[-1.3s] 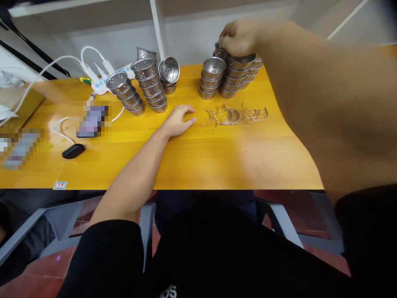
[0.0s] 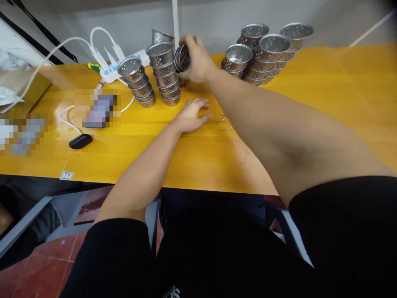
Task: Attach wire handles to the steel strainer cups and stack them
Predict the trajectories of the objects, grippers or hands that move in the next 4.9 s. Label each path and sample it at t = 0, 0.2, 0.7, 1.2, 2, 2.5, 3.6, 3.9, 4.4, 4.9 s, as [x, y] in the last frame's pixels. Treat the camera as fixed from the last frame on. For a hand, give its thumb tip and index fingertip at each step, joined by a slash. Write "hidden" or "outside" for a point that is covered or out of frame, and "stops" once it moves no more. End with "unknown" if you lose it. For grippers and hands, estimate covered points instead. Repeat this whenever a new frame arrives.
perforated steel strainer cup: [182, 57] [184, 58] [202, 75] [208, 84] [240, 73] [233, 97] [211, 103] [211, 102] [211, 103] [205, 104]
perforated steel strainer cup: hidden hidden hidden [208, 100] [206, 85] [207, 72] stops
left hand: [205, 117]/[209, 107] [206, 118]/[210, 109] [198, 93]/[200, 99] [211, 111]/[208, 86] [206, 98]/[196, 79] [217, 114]/[217, 99] [213, 118]/[211, 92] [215, 118]/[214, 92] [215, 118]/[215, 93] [207, 118]/[205, 94]
right hand: [178, 79]/[181, 44] [178, 78]/[182, 49] [200, 98]/[195, 75] [202, 116]/[204, 89] [218, 95]/[218, 58] [217, 109]/[220, 101] [208, 115]/[214, 110] [208, 117]/[212, 111] [207, 116]/[211, 109] [219, 121]/[224, 116]

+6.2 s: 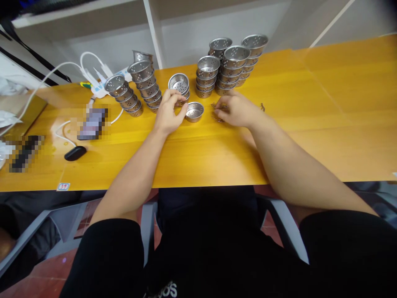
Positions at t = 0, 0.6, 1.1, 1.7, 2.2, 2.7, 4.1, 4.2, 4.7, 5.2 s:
perforated steel strainer cup: [179, 83] [177, 79] [200, 96] [196, 103] [197, 100] [191, 97] [186, 96] [186, 98] [194, 104] [195, 107]
left hand: [189, 105]/[185, 101] [185, 105]/[183, 91] [198, 111]/[196, 108] [198, 115]/[193, 88] [201, 113]/[194, 88] [190, 107]/[187, 85] [192, 105]/[182, 84] [192, 108]/[179, 82] [196, 118]/[188, 93] [197, 121]/[192, 94]
right hand: [211, 113]/[215, 111] [207, 113]/[207, 112] [199, 110]/[196, 97] [189, 126]/[187, 102] [190, 115]/[193, 105] [194, 109]/[192, 102] [207, 115]/[213, 111] [210, 117]/[216, 114] [195, 117]/[195, 103] [197, 116]/[198, 114]

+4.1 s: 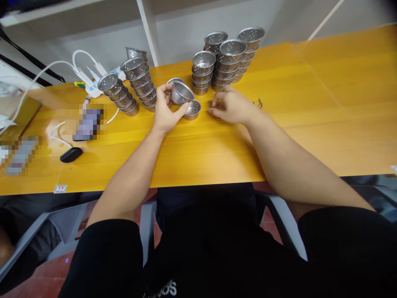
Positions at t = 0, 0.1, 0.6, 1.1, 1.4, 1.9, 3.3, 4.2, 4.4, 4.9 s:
perforated steel strainer cup: [181, 94] [181, 96] [189, 102] [190, 104] [190, 105] [196, 100] hidden [198, 102] stops
perforated steel strainer cup: [176, 82] [176, 82] [176, 82] [176, 82] [176, 82] [174, 90] [191, 99] [183, 102] [184, 102] [179, 96]
left hand: [188, 103]/[178, 81] [189, 106]/[175, 80] [193, 116]/[185, 91] [194, 119]/[189, 92] [195, 118]/[189, 93] [182, 102]/[179, 90] [199, 113]/[190, 85] [186, 117]/[187, 95] [186, 118]/[187, 96] [182, 111]/[176, 87]
right hand: [205, 113]/[210, 109] [207, 114]/[214, 111] [192, 115]/[191, 101] [193, 114]/[195, 111] [192, 115]/[192, 110] [195, 112]/[197, 104] [187, 124]/[186, 112] [193, 123]/[193, 113] [193, 124]/[194, 114] [202, 101]/[204, 98]

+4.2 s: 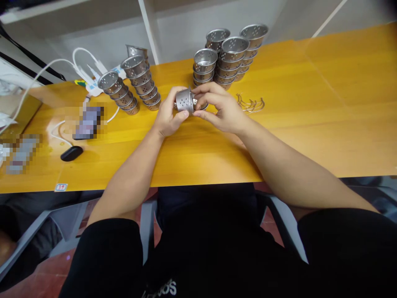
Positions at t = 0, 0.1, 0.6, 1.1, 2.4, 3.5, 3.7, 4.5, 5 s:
perforated steel strainer cup: [184, 101] [185, 101] [180, 94] [183, 86] [196, 95] [201, 87] stops
perforated steel strainer cup: [176, 99] [176, 99] [176, 99] [176, 99] [176, 99] [181, 90] [185, 93] [192, 99] [187, 102]
left hand: [187, 116]/[188, 94] [187, 117]/[188, 95] [183, 110]/[177, 86] [186, 104]/[175, 79] [197, 112]/[185, 87] [191, 100]/[174, 76] [196, 107]/[182, 79] [198, 119]/[191, 88] [184, 114]/[188, 92]
right hand: [194, 122]/[194, 112] [194, 123]/[195, 113] [203, 100]/[205, 97] [212, 104]/[217, 103] [196, 112]/[195, 97] [198, 108]/[198, 90] [198, 103]/[195, 88] [196, 110]/[194, 106] [193, 120]/[193, 109]

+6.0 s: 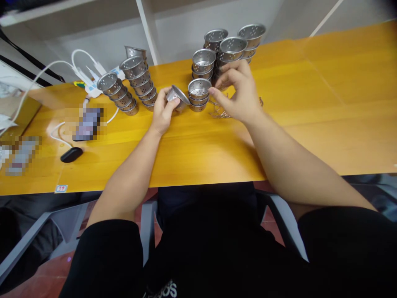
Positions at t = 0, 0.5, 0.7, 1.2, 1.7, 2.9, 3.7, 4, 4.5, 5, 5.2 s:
perforated steel strainer cup: [198, 108] [198, 108] [198, 108] [188, 116] [188, 115] [185, 80] stops
perforated steel strainer cup: [198, 101] [198, 101] [198, 101] [187, 110] [188, 110] [184, 73] stops
perforated steel strainer cup: [199, 89] [199, 89] [199, 89] [187, 104] [188, 104] [183, 66] stops
perforated steel strainer cup: [177, 98] [175, 90] [173, 87] [185, 91] [186, 92] [185, 54] stops
perforated steel strainer cup: [135, 51] [135, 51] [135, 51] [135, 51] [135, 51] [135, 51] [134, 56] [141, 53] [162, 59] [167, 65] [178, 81]
perforated steel strainer cup: hidden hidden hidden hidden hidden hidden hidden hidden [164, 74] [168, 82] [177, 96]
left hand: [173, 101]/[176, 92] [180, 103]/[167, 81] [179, 101]/[166, 80] [185, 105]/[179, 85] [186, 106]/[182, 88] [178, 106]/[180, 103] [182, 109]/[185, 108] [181, 109]/[185, 107] [178, 107]/[181, 103] [177, 106]/[174, 96] [183, 106]/[171, 88]
right hand: [207, 98]/[213, 91] [218, 98]/[219, 91] [202, 110]/[203, 80] [194, 120]/[190, 84] [194, 119]/[188, 87] [178, 109]/[173, 96] [148, 69]/[143, 58] [153, 71]/[150, 64] [172, 74]/[171, 68] [168, 82]/[173, 78] [182, 100]/[181, 93]

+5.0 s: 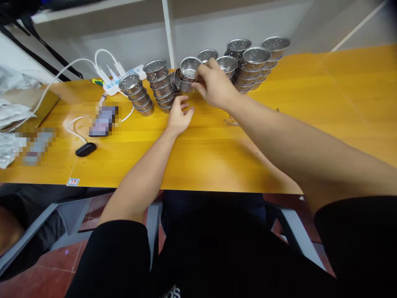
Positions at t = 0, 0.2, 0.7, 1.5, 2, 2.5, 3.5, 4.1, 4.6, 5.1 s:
perforated steel strainer cup: [190, 68] [200, 85] [211, 107] [211, 109] [205, 102] [205, 105] [193, 100] [196, 104] hidden hidden
perforated steel strainer cup: [188, 84] [196, 99] [202, 118] [204, 121] [209, 123] [209, 123] [209, 123] [223, 109] [219, 105] [213, 104]
left hand: [190, 109]/[188, 98] [196, 109]/[186, 90] [206, 127]/[205, 103] [214, 125]/[209, 97] [202, 118]/[203, 93] [205, 119]/[206, 96] [196, 106]/[187, 95] [198, 114]/[189, 101] unknown
right hand: [186, 85]/[191, 81] [199, 103]/[197, 96] [210, 122]/[213, 117] [213, 111]/[214, 115] [210, 122]/[205, 111] [208, 123]/[210, 119] [226, 118]/[233, 115] [213, 122]/[211, 120] [210, 120]/[207, 119] [210, 120]/[204, 113]

